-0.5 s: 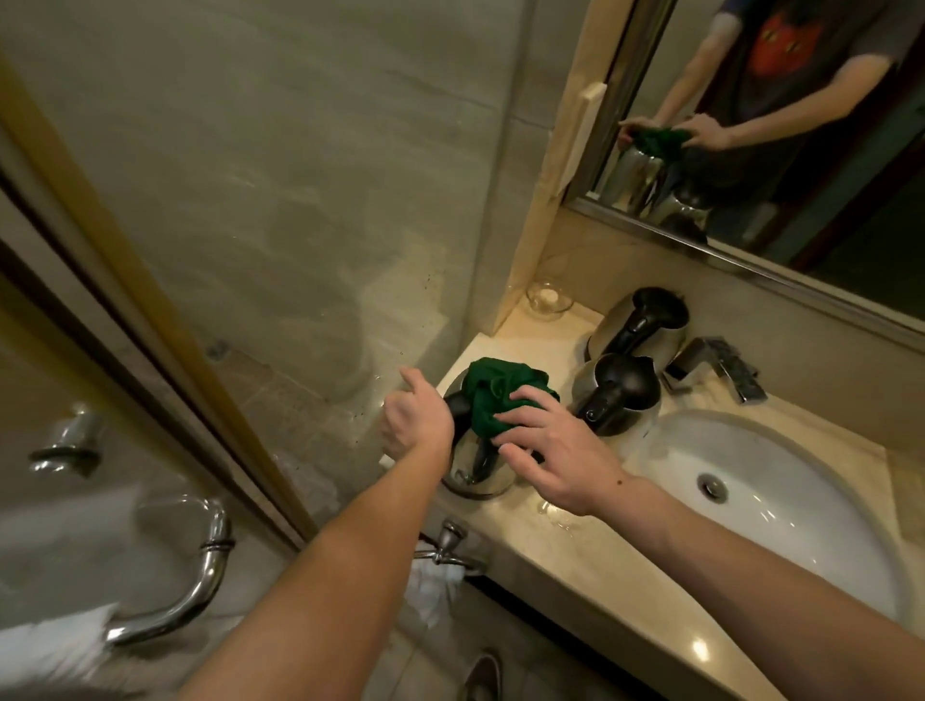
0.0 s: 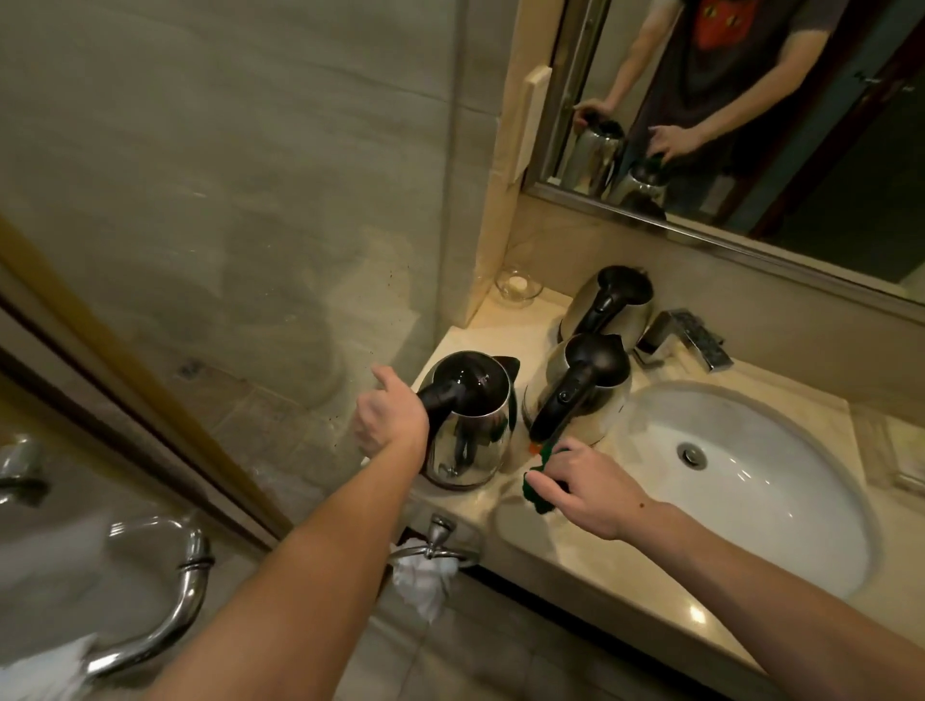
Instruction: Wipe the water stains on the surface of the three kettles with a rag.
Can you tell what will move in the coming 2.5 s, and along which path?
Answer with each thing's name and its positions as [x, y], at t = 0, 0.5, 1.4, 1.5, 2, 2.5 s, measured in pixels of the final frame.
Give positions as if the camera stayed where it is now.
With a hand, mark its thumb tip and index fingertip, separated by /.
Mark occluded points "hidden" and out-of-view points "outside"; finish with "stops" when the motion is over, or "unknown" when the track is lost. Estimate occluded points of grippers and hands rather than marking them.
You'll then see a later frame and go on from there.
dark green rag: [538, 487] [548, 493] [539, 482] [523, 443] [462, 367] [512, 438]
right hand: [525, 464]/[554, 500] [541, 453]/[547, 489] [534, 426]/[529, 470] [540, 383]/[515, 423] [448, 378]/[440, 376] [513, 435]/[507, 434]

